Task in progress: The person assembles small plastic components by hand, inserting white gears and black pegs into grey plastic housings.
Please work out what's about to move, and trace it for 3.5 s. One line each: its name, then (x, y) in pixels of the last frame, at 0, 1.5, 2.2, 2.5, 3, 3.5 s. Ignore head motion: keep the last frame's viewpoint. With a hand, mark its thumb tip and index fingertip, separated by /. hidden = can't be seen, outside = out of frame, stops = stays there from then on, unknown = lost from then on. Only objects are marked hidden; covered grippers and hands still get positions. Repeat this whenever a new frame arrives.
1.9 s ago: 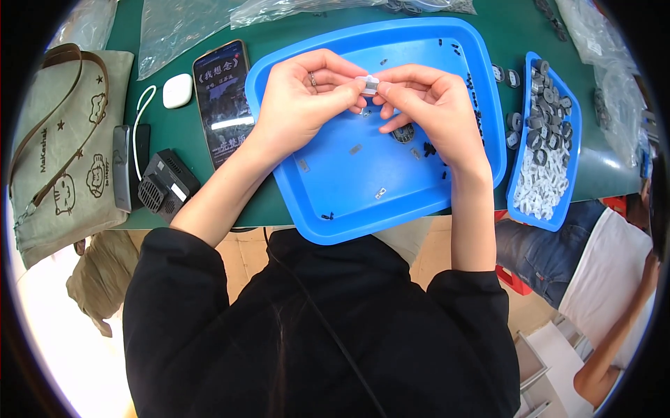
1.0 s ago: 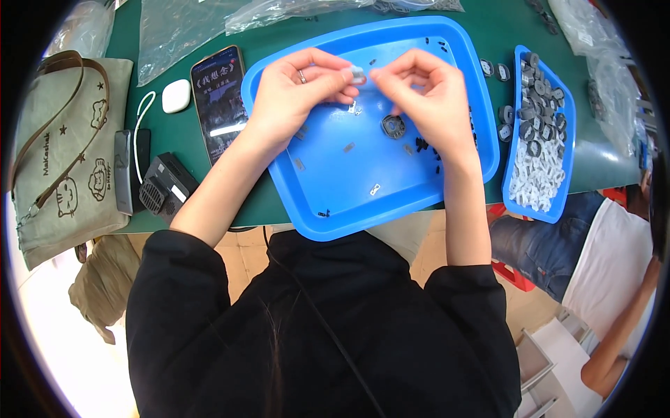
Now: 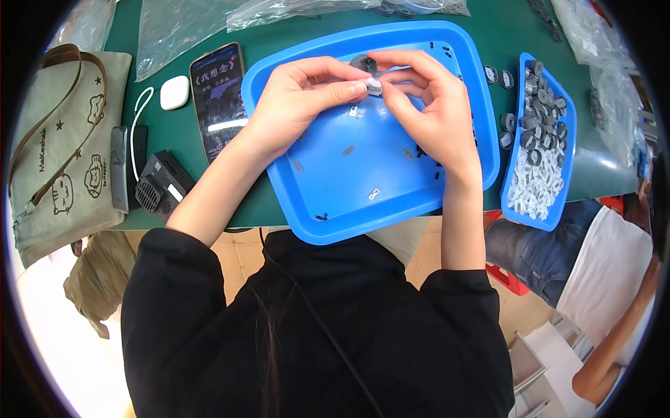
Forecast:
small white plastic insert: (373, 87) (377, 70) (382, 73) (378, 77) (370, 79) (367, 83)
round grey plastic housing: (363, 67) (358, 66) (342, 80) (341, 82) (352, 80) (359, 82)
left hand: (356, 89)/(366, 79) (357, 83)/(363, 49) (330, 49)/(370, 63) (327, 45)/(363, 78) (341, 58)/(379, 70) (347, 66)/(368, 80)
right hand: (384, 82)/(375, 54) (387, 82)/(381, 53) (387, 86)/(384, 64) (389, 84)/(380, 65) (383, 80)/(379, 70) (380, 86)/(374, 66)

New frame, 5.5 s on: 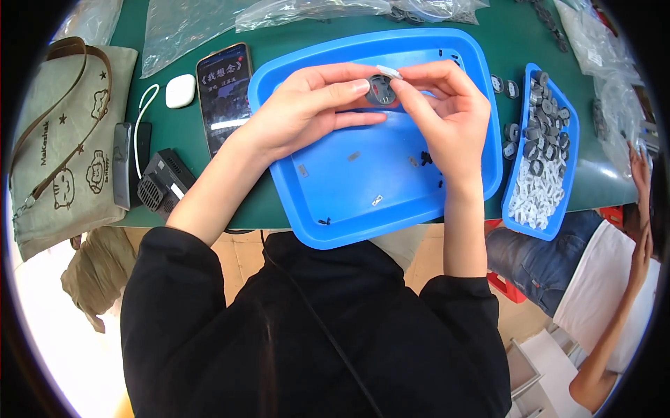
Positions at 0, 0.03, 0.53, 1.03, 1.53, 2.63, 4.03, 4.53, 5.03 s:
small white plastic insert: (388, 72) (388, 73) (378, 88) (375, 96) (373, 93) (380, 104) (375, 109) (375, 105) (380, 94)
round grey plastic housing: (381, 90) (381, 90) (373, 90) (375, 96) (373, 93) (380, 106) (375, 110) (375, 105) (380, 95)
left hand: (362, 86)/(382, 74) (360, 81)/(383, 72) (358, 78)/(379, 77) (361, 83)/(374, 80) (362, 93)/(363, 81) (363, 98)/(366, 100) (371, 111)/(372, 116) (367, 96)/(370, 113) (363, 87)/(374, 106)
right hand: (398, 85)/(402, 73) (400, 86)/(403, 74) (391, 94)/(395, 82) (383, 94)/(392, 80) (378, 97)/(382, 88) (379, 109)/(381, 103) (373, 111)/(383, 105) (383, 106)/(374, 93) (382, 113)/(379, 89)

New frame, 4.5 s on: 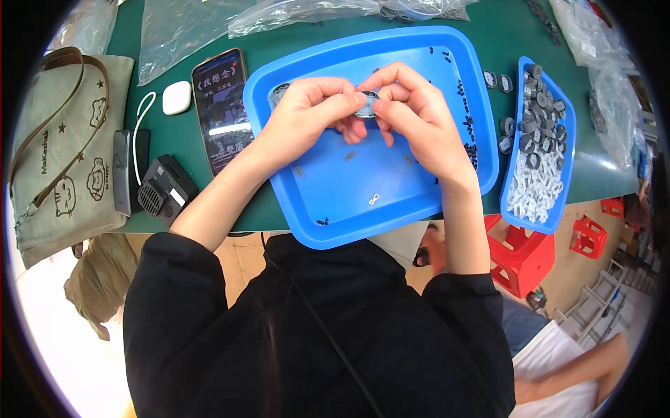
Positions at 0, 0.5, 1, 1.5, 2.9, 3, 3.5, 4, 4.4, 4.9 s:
small white plastic insert: (366, 104) (372, 94) (554, 156) hidden hidden hidden hidden hidden hidden hidden
round grey plastic housing: (366, 104) (371, 95) (554, 156) hidden hidden hidden hidden hidden hidden hidden
grey housing with white insert: (506, 143) (506, 143) (506, 143) (506, 143) (506, 143) (506, 143) (509, 134) (509, 125) hidden hidden
left hand: (358, 96)/(362, 112) (353, 87)/(366, 105) (356, 100)/(363, 108) (356, 107)/(362, 108) stops
right hand: (374, 105)/(364, 93) (374, 112)/(370, 88) (547, 158)/(559, 153) (523, 171)/(541, 159) (509, 154)/(513, 114) (508, 148)/(513, 116) (505, 144)/(511, 128) (499, 129)/(516, 119) (543, 158)/(552, 149) (548, 171)/(560, 161)

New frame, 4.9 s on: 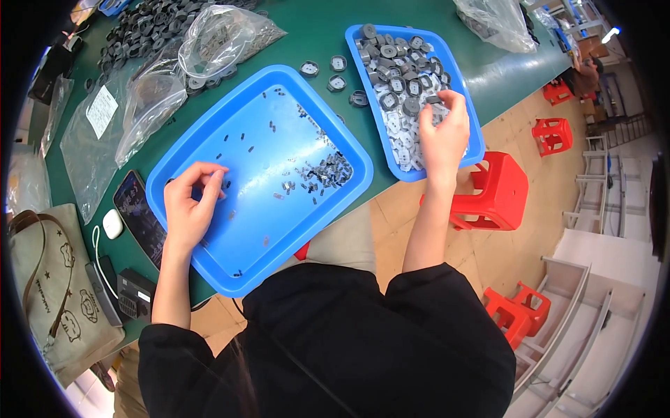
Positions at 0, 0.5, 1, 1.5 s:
right hand: (432, 109)/(438, 93) (360, 82)/(361, 52) (386, 66)/(386, 52) (388, 70)/(383, 56)

